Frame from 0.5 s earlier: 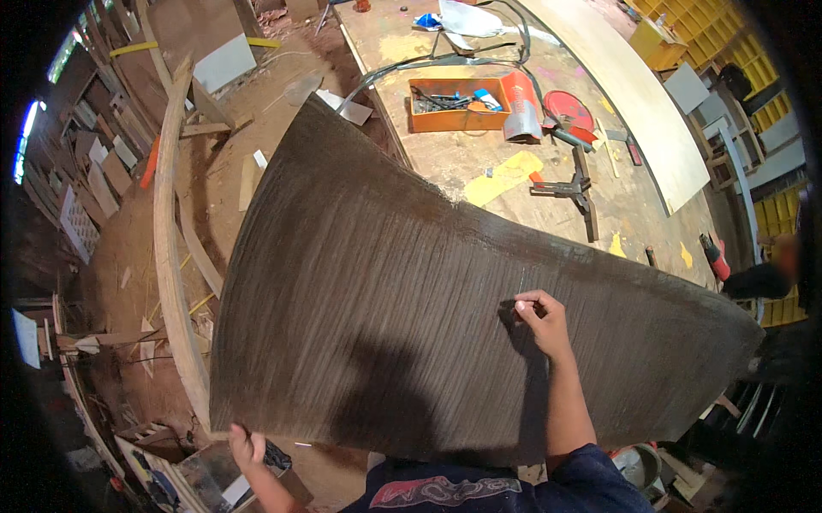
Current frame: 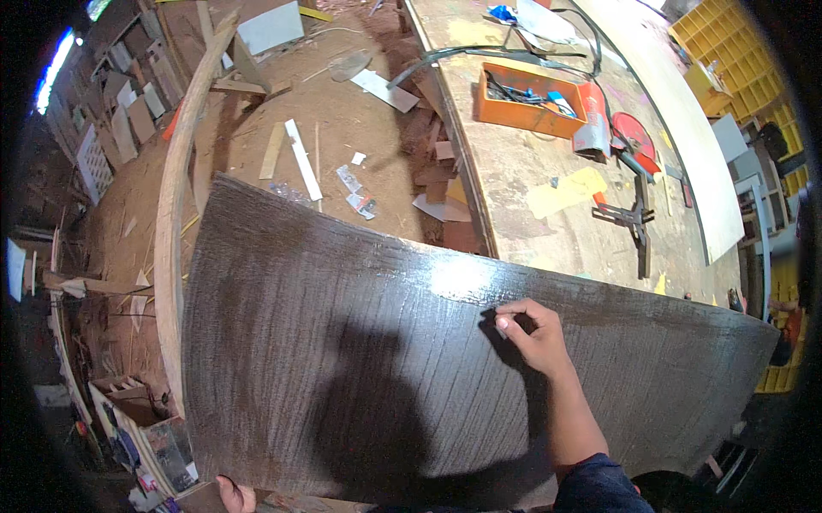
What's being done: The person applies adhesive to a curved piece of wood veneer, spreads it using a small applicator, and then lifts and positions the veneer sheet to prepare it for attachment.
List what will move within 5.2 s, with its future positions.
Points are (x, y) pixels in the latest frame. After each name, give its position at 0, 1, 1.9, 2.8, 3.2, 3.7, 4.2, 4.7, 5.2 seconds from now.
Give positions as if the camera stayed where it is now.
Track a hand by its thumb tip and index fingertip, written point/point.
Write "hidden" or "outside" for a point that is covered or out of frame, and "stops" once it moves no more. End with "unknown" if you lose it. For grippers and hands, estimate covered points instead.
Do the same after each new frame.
dark brown wood veneer sheet: (450, 378) (448, 372) (458, 374) (467, 372) (510, 383) (628, 463) (732, 462) (737, 352) (672, 365)
left hand: (216, 469)/(227, 451) (222, 473)/(232, 456) (219, 463)/(230, 452) (214, 459)/(225, 446) (190, 459)/(205, 430) (100, 472)/(107, 432) unknown
right hand: (502, 323)/(502, 313) (418, 239)/(443, 186) (396, 265)/(437, 214) (516, 255)/(525, 239) (712, 419)/(722, 425) (717, 434)/(716, 436) outside outside outside

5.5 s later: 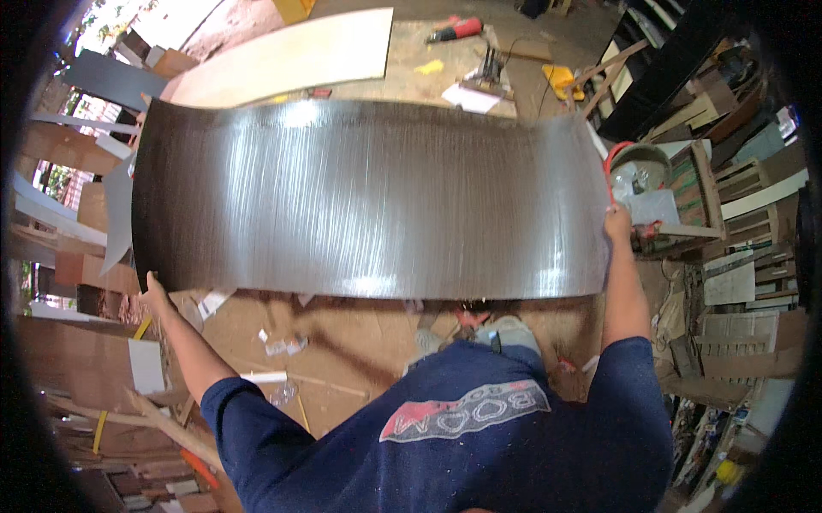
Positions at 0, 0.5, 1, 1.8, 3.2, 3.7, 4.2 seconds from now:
dark brown wood veneer sheet: (366, 199) (357, 211) (375, 210) (425, 202) (403, 194) (410, 119) (410, 119)
left hand: (149, 272)/(144, 285) (235, 283)/(216, 280) (476, 357)/(488, 335) (520, 314)/(512, 324) (511, 267)/(497, 293) (555, 67)/(549, 72) (537, 31)/(532, 33)
right hand: (606, 207)/(609, 208) (602, 216)/(604, 214) (598, 223)/(598, 222) (593, 225)/(579, 231) (579, 115)/(581, 115) (563, 81)/(563, 85) (546, 25)/(546, 29)

